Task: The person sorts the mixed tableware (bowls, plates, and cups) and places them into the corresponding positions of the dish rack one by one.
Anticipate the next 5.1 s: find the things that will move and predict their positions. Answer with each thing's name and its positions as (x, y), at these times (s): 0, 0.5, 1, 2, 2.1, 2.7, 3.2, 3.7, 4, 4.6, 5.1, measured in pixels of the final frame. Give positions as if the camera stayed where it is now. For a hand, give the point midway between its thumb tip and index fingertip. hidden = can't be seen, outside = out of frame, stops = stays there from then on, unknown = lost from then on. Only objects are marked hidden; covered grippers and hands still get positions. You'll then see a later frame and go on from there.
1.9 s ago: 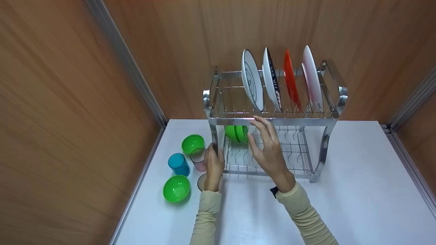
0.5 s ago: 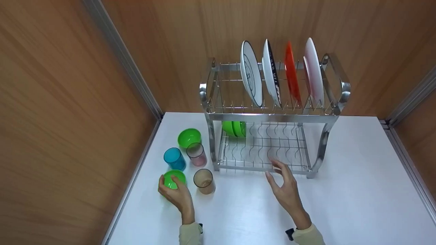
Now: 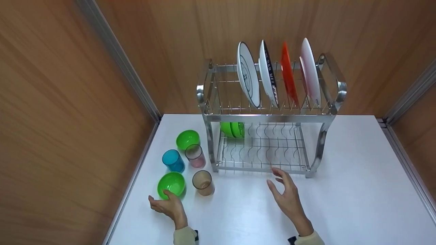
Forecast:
green plastic bowl: (171, 185) (171, 185) (171, 188) (182, 180) (185, 180) (207, 182) (218, 180) (224, 177) (229, 173) (236, 166) (245, 156)
left hand: (153, 194) (159, 195) (156, 193) (164, 178) (168, 177) (195, 177) (210, 179) (219, 177) (224, 176) (223, 170) (195, 151)
right hand: (267, 176) (262, 180) (251, 184) (231, 180) (229, 178) (222, 171) (221, 171) (224, 174) (227, 170) (235, 163) (244, 153)

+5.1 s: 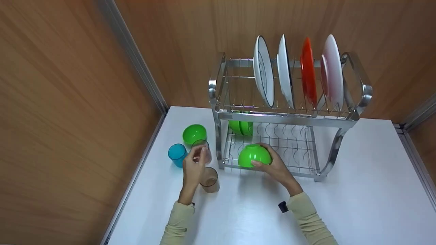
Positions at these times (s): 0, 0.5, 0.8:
green plastic bowl: (254, 157) (262, 146) hidden
left hand: (202, 148) (187, 136) unknown
right hand: (253, 153) (260, 143) unknown

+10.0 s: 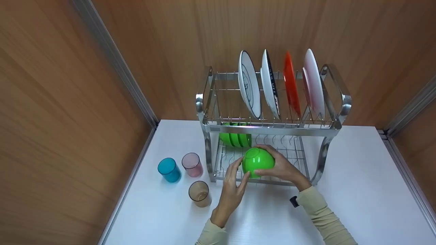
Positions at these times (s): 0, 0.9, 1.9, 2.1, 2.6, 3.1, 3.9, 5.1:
green plastic bowl: (258, 162) (262, 149) (260, 142) (261, 141) (257, 141) (254, 139) (253, 138) hidden
left hand: (244, 165) (217, 174) (193, 185) (195, 188) stops
right hand: (252, 159) (256, 147) (257, 138) (258, 137) (253, 139) (249, 136) (250, 133) unknown

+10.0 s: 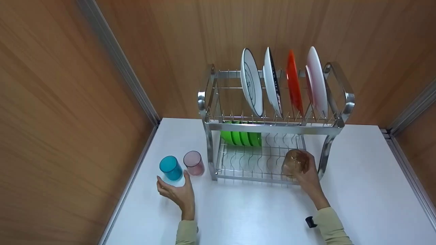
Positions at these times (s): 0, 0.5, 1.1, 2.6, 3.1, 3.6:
left hand: (169, 174) (167, 171) (166, 167) (165, 165) (175, 167) unknown

